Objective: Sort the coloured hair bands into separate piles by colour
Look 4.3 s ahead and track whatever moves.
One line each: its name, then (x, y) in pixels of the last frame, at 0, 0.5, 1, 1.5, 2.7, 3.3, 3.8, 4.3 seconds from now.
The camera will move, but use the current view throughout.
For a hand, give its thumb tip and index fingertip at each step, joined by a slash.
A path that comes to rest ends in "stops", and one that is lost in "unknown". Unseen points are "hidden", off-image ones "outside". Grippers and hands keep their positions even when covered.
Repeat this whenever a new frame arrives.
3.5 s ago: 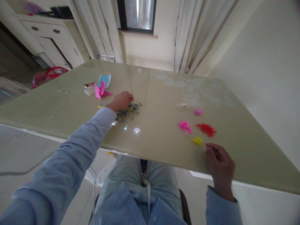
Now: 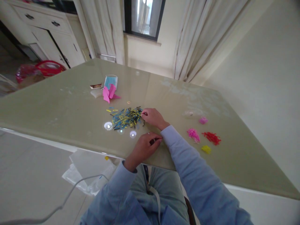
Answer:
left hand: (160, 140)/(163, 140) (160, 139)/(163, 140) (160, 139)/(162, 139) (159, 138)/(161, 139) (159, 138)/(159, 138) (160, 139)/(159, 138) (160, 138)/(159, 138) (148, 131)/(146, 128)
right hand: (143, 114)/(141, 116) (142, 115)/(141, 115) (146, 115)/(145, 115) (143, 117)/(142, 117) (185, 135)/(183, 136) (216, 153)/(215, 155) (219, 154)/(215, 153) (205, 156)/(201, 155)

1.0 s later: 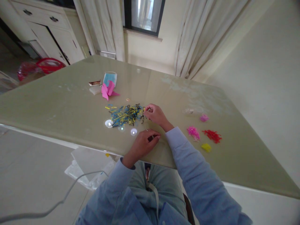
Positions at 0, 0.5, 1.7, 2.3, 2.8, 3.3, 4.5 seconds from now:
left hand: (159, 136)/(161, 137) (158, 136)/(160, 136) (158, 135)/(158, 136) (159, 136)/(158, 136) (159, 136)/(158, 136) (146, 128)/(145, 125) (155, 118)/(151, 118)
right hand: (145, 113)/(144, 112) (142, 114)/(141, 115) (184, 133)/(182, 134) (216, 152)/(215, 153) (220, 153)/(215, 151) (204, 155)/(200, 153) (203, 156)/(201, 153)

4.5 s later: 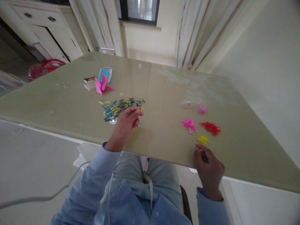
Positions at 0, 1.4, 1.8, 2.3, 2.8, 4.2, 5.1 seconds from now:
yellow hair band: (142, 110) (200, 132) hidden hidden hidden hidden hidden
left hand: (142, 110)/(140, 110) (199, 132)/(198, 132) (202, 138)/(205, 137) (204, 139)/(206, 139) (177, 137)/(176, 138) (136, 134)/(138, 136) (139, 134)/(139, 134)
right hand: (197, 148)/(196, 146) (198, 149)/(195, 146) (200, 150)/(196, 148) (202, 153)/(197, 150) (201, 153)/(198, 149) (126, 103)/(126, 104) (173, 119)/(167, 122)

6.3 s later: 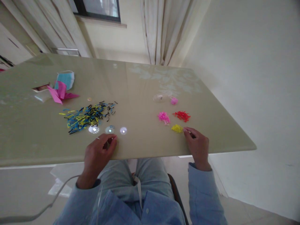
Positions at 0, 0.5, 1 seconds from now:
left hand: (115, 138)/(115, 138) (115, 136)/(116, 136) (106, 126)/(108, 125)
right hand: (185, 129)/(183, 129) (185, 136)/(184, 135) (185, 137)/(185, 136)

